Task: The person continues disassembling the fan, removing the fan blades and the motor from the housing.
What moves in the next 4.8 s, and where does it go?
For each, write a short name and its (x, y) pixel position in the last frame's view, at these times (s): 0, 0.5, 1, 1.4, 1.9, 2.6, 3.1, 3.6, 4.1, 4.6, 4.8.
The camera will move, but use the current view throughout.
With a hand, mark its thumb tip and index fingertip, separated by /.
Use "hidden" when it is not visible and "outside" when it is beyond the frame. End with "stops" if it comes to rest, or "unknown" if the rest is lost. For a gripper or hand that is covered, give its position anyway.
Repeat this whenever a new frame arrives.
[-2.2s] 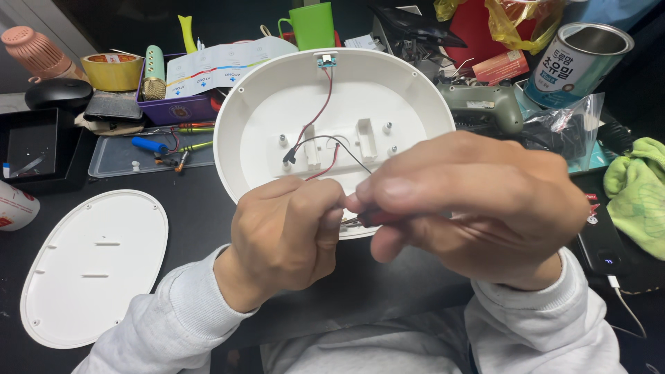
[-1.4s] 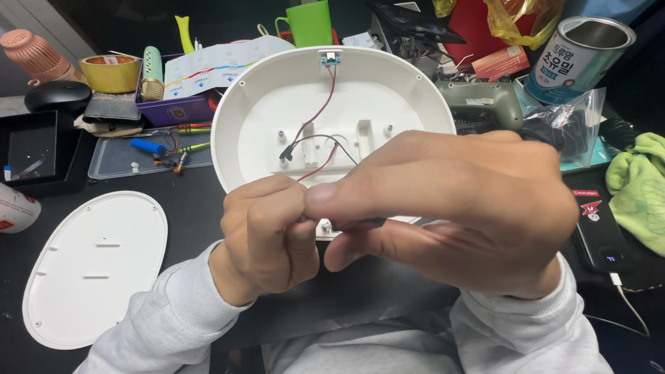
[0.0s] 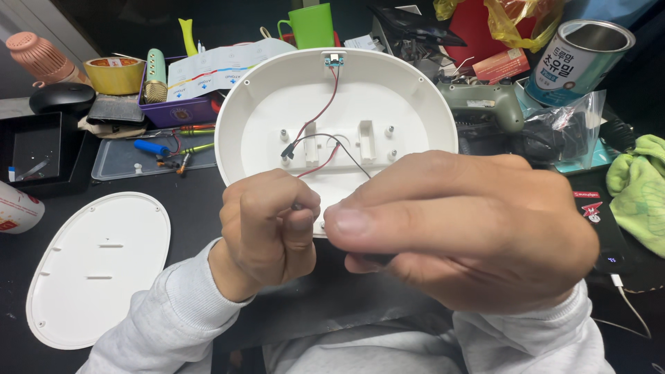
red and black screwdriver: (374, 258) (401, 264) (384, 243) (377, 269) hidden hidden (355, 215) (353, 208) (344, 218) (360, 208) (364, 234)
left hand: (302, 212)/(303, 202) (306, 211)/(307, 200) (308, 212)/(308, 200) (309, 213)/(308, 199) (314, 216)/(312, 198) (307, 207)/(310, 191) (304, 206)/(308, 193) (295, 221)/(296, 208) (303, 232)/(307, 220) (299, 230)/(299, 220) (297, 228)/(299, 213)
right hand: (375, 220)/(353, 218) (326, 257)/(352, 236) (360, 218)/(358, 205) (325, 233)/(328, 231) (344, 250)/(329, 248) (375, 193)/(347, 209) (370, 187)/(354, 185) (358, 219)/(343, 182) (328, 224)/(339, 178) (346, 200)/(343, 172) (322, 245)/(352, 208)

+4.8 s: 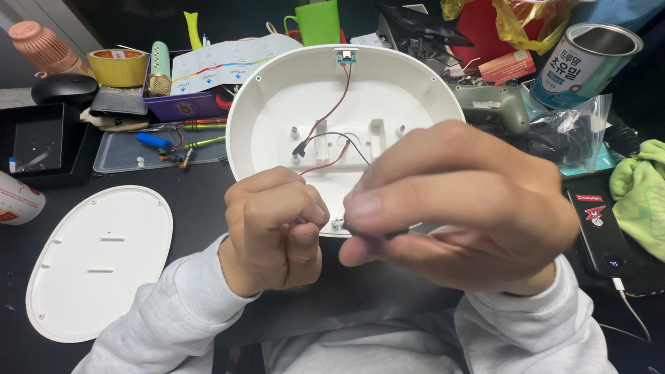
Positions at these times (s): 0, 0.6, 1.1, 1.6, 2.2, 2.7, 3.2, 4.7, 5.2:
red and black screwdriver: (379, 233) (380, 212) (375, 219) (375, 225) (388, 229) (380, 247) (379, 219) (374, 212) (371, 215)
right hand: (335, 243)/(368, 207) (356, 202)/(362, 178) (352, 215)/(360, 174) (353, 214)/(363, 194) (358, 211)/(381, 194) (334, 232)/(359, 213) (358, 195)/(378, 188) (356, 195)/(375, 176) (336, 215)/(369, 183)

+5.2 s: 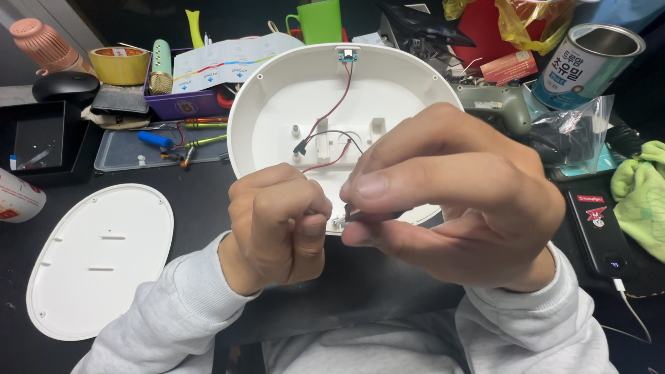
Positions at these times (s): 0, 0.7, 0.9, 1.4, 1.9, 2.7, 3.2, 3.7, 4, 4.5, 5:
red and black screwdriver: (374, 215) (375, 196) (370, 208) (374, 212) (365, 218) (365, 211) (369, 201) (388, 190) (375, 202) (385, 192) (415, 166)
small metal screw: hidden hidden hidden hidden hidden hidden (335, 222) (334, 220) (333, 221) (332, 219) (335, 207)
right hand: (338, 215)/(372, 183) (383, 191)/(376, 155) (369, 223)/(371, 180) (365, 197)/(393, 177) (353, 246)/(386, 214) (368, 219)/(388, 198) (390, 209)/(394, 180) (393, 181)/(406, 153) (384, 223)/(391, 178) (374, 207)/(416, 158) (400, 190)/(484, 101)

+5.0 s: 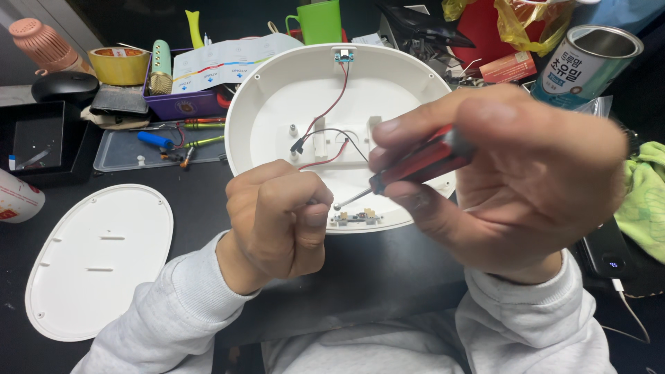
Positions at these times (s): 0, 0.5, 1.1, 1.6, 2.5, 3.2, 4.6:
red and black screwdriver: (416, 166) (506, 95) (459, 157) (512, 140) hidden (432, 173) (431, 205)
left hand: (314, 204)/(316, 195) (345, 194)/(342, 185) (355, 221)/(352, 214) (354, 224)/(354, 216) (360, 208)/(358, 199) (375, 193)/(371, 188) (374, 199)/(350, 208)
right hand: (401, 190)/(485, 101) (441, 126)/(552, 38) (417, 152)/(392, 158) (388, 207)/(371, 209) (385, 186)/(375, 183) (370, 183)/(387, 182) (383, 190)/(388, 192)

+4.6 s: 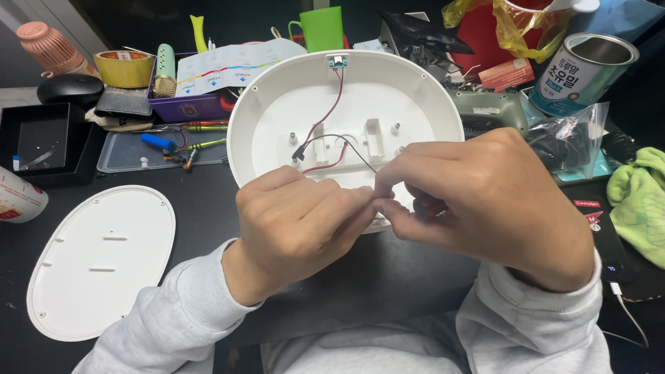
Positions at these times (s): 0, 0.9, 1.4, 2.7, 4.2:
white fan with oval base housing: (346, 142) (346, 143) (347, 141) (350, 143) (417, 144)
red and black screwdriver: (431, 206) (442, 174) (440, 180) (409, 148) (486, 101)
left hand: (376, 200)/(352, 209) (367, 185)/(374, 182) (375, 193)/(376, 186) (373, 191)/(370, 191) (217, 140)/(225, 138)
right hand: (385, 191)/(389, 193) (375, 196)/(388, 189) (383, 192)/(389, 190) (393, 158)/(385, 157) (467, 125)/(460, 129)

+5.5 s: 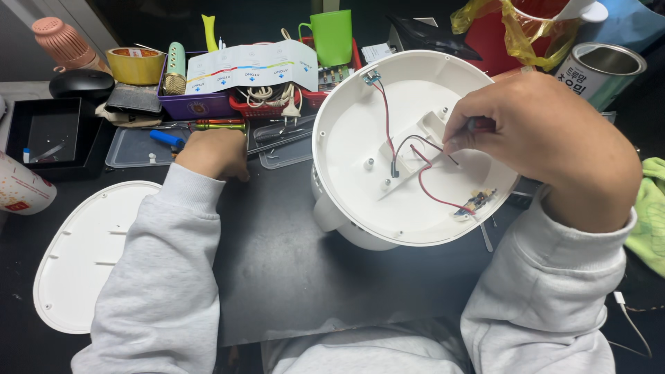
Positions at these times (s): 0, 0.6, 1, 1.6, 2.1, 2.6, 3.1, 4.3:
white fan with oval base housing: (414, 151) (414, 151) (409, 158) (399, 168) (394, 180) (391, 191) (391, 191) (402, 181)
red and black screwdriver: (480, 125) (478, 127) (476, 136) (450, 174) (447, 188) (445, 200) (445, 200) (462, 177)
small switch circuit board: (475, 204) (475, 204) (475, 204) (475, 204) (400, 265) (403, 276) (402, 262) (212, 163)
left hand: (244, 180)/(237, 170) (243, 186)/(237, 175) (242, 177)/(232, 165) (356, 168)/(340, 157) (394, 264)/(362, 253) (395, 280)/(364, 279) (394, 265)/(361, 264) (197, 167)/(211, 158)
right hand: (466, 141)/(452, 149) (467, 141)/(453, 151) (464, 152)/(452, 160) (442, 187)/(438, 189) (438, 199)/(432, 201) (432, 214)/(433, 214) (431, 216)/(432, 212) (461, 194)/(444, 194)

